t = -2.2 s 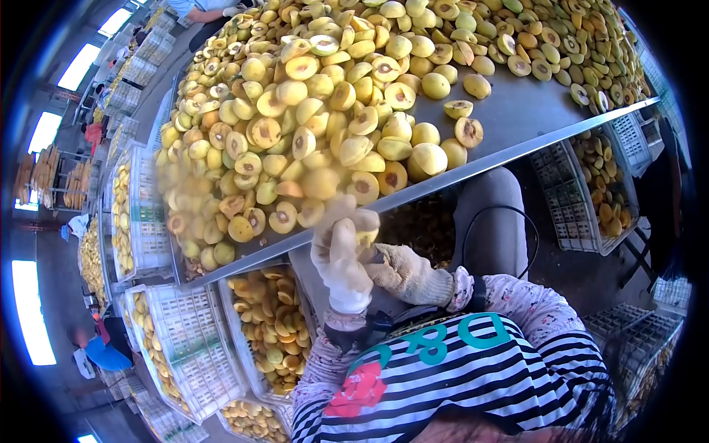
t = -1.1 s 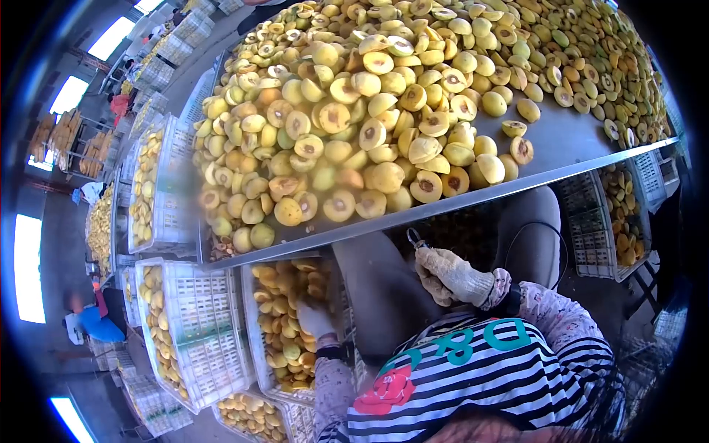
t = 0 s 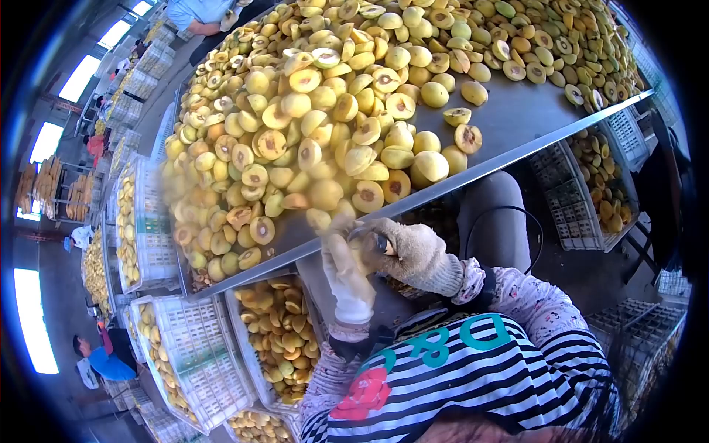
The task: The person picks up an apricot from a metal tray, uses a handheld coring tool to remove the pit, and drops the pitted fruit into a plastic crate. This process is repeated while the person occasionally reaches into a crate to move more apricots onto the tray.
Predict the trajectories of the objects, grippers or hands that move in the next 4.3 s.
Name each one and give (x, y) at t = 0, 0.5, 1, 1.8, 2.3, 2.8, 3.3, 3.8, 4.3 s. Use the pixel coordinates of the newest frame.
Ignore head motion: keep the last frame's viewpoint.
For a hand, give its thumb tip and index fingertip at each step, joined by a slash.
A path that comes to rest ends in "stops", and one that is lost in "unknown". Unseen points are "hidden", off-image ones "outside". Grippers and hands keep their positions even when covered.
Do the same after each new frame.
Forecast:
metal loop coring tool: (377, 240) (379, 262) (375, 271) (371, 267) (365, 254) (361, 260) (363, 265) stops
yellow apricot half: (261, 230) (261, 230) (261, 230) (261, 230) (261, 230) (257, 254) (345, 261) (346, 254) (348, 255)
left hand: (336, 235)/(348, 216) (321, 233)/(344, 226) (338, 225)/(360, 227) (345, 225)/(360, 200) (258, 287)/(253, 281) (262, 251)/(251, 241) (313, 249)/(340, 242) (307, 236)/(331, 221) (315, 242)/(326, 223)
right hand: (371, 258)/(369, 234) (375, 287)/(378, 283) (371, 285)/(369, 290) (386, 256)/(397, 294) (373, 253)/(381, 286) (366, 280)/(375, 292) (357, 282)/(358, 287) (358, 286)/(357, 289) (362, 280)/(355, 282)

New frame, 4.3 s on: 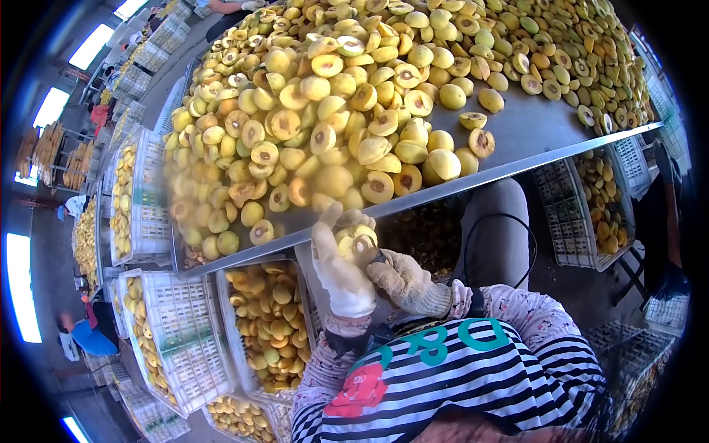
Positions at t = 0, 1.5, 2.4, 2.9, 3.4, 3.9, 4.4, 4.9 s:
metal loop coring tool: (372, 254) (375, 261) (372, 253) (386, 241) (371, 250) (382, 249) (379, 243) (387, 241)
yellow apricot half: (357, 243) (367, 241) (369, 230) (362, 248) (358, 250) (365, 269) hidden hidden
yellow apricot half: (261, 231) (261, 231) (261, 231) (261, 231) (261, 231) (261, 231) (261, 231) (277, 222)
left hand: (326, 225)/(339, 207) (358, 223)/(372, 210) (356, 212)/(371, 201) (343, 226)/(358, 213) (345, 246)/(353, 232) (355, 257)/(365, 244) (258, 300)/(249, 299) (282, 221)/(266, 215)
right hand: (369, 269)/(359, 271) (368, 270)/(374, 290) (382, 244)/(394, 278) (372, 256)/(380, 254) (365, 269)/(374, 256) (382, 262)/(391, 252) (372, 267)/(376, 257) (375, 266)/(377, 254)

